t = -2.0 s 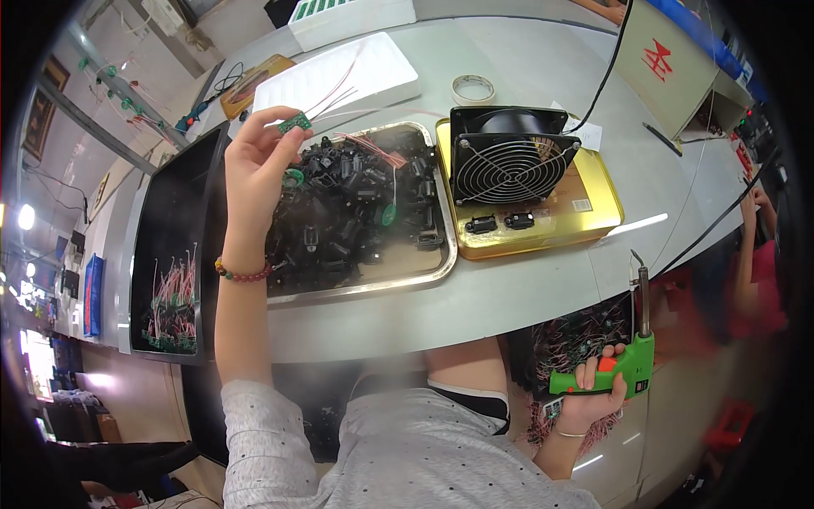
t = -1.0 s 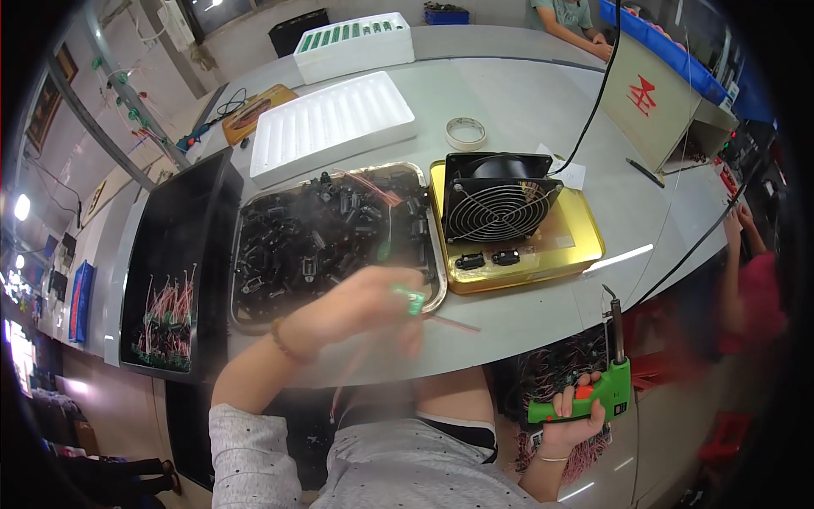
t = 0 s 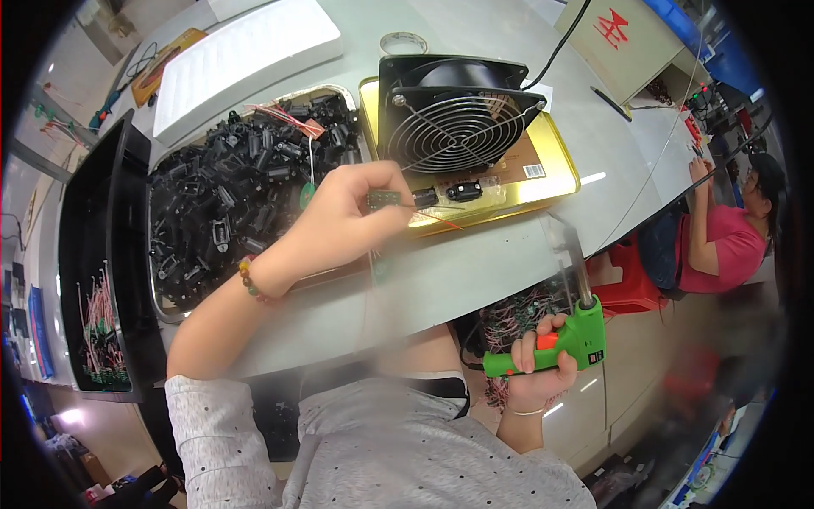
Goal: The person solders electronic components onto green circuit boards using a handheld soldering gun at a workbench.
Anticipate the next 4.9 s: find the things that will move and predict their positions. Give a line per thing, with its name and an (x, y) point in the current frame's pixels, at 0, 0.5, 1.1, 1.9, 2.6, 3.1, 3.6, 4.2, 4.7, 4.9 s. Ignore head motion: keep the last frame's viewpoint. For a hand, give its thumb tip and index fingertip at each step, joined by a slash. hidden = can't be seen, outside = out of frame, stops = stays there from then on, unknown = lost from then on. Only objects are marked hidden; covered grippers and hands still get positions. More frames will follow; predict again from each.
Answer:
green soldering gun: (580, 335) (555, 312) (538, 317) (529, 315) (526, 318) (524, 322) (524, 322) (531, 325) stops
green circuit board with wires: (384, 200) (365, 194) (361, 195) (371, 195) (374, 193) stops
left hand: (403, 215)/(401, 216) (399, 197)/(386, 209) (397, 195)/(374, 210) (397, 197)/(387, 205) (397, 199)/(379, 210) stops
right hand: (569, 356)/(559, 318) (535, 342)/(523, 300) (512, 346)/(506, 304) (508, 337)/(496, 304) (503, 336)/(493, 303) (504, 345)/(493, 309) (503, 342)/(492, 306) (511, 345)/(502, 309) stops

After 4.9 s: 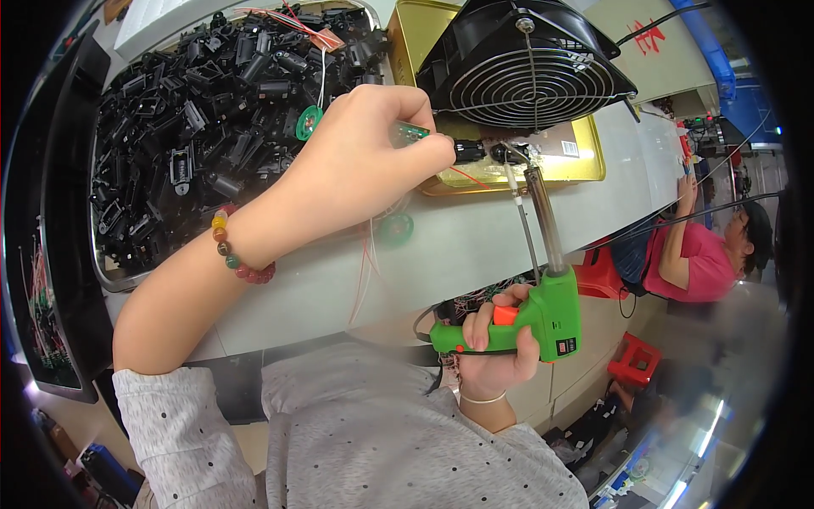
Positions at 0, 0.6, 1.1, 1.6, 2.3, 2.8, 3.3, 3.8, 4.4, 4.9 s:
green circuit board with wires: (411, 132) (411, 134) (421, 131) (409, 149) (398, 147) stops
left hand: (436, 148)/(406, 158) (440, 148)/(408, 160) (448, 147)/(436, 139) (434, 139)/(433, 127) (416, 134)/(411, 133) (422, 139)/(412, 136) stops

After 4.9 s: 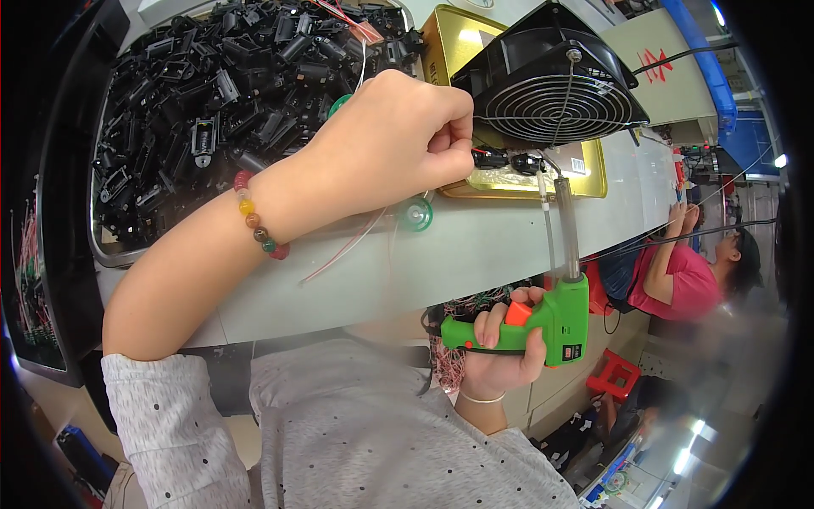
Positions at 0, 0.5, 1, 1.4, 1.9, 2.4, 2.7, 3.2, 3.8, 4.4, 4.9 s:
green circuit board with wires: (430, 148) (432, 114) (447, 142) outside hidden (25, 299) hidden hidden hidden hidden hidden
green circuit board with wires: (368, 33) (368, 33) (368, 33) (368, 33) (368, 33) (368, 33) (368, 33) (335, 37) (280, 31) outside (407, 202)
black plastic battery holder: (490, 158) (490, 158) (490, 158) (140, 128) hidden hidden hidden hidden hidden hidden hidden
left hand: (454, 146)/(446, 140) (426, 108)/(424, 82) (468, 177)/(434, 155) (523, 29)/(422, 43) unknown
right hand: (542, 331)/(535, 289) (546, 334)/(540, 294) (551, 341)/(545, 306) (542, 336)/(537, 301) (538, 326)/(532, 288) (543, 324)/(537, 284) (537, 336)/(531, 291) (539, 347)/(537, 305) (534, 338)/(527, 301) stops

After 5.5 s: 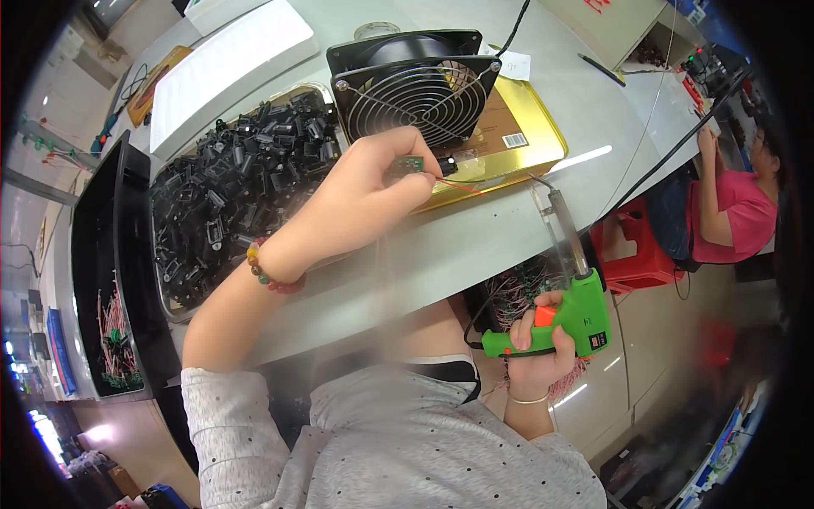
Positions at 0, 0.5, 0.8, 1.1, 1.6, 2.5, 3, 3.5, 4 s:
green soldering gun: (581, 310) (585, 308) (583, 302) (583, 301) (579, 297) (571, 293) (557, 288) (556, 290) (559, 297)
left hand: (427, 182)/(425, 182) (436, 184)/(432, 183) (426, 182)/(416, 184) (420, 176)/(406, 179) (431, 168)/(419, 173) stops
right hand: (561, 327)/(552, 297) (564, 326)/(552, 294) (564, 323)/(552, 291) (563, 320)/(551, 286) (559, 319)/(546, 282) (548, 315)/(539, 279) (539, 311)/(523, 278) (536, 308)/(522, 276) (538, 316)/(526, 280)

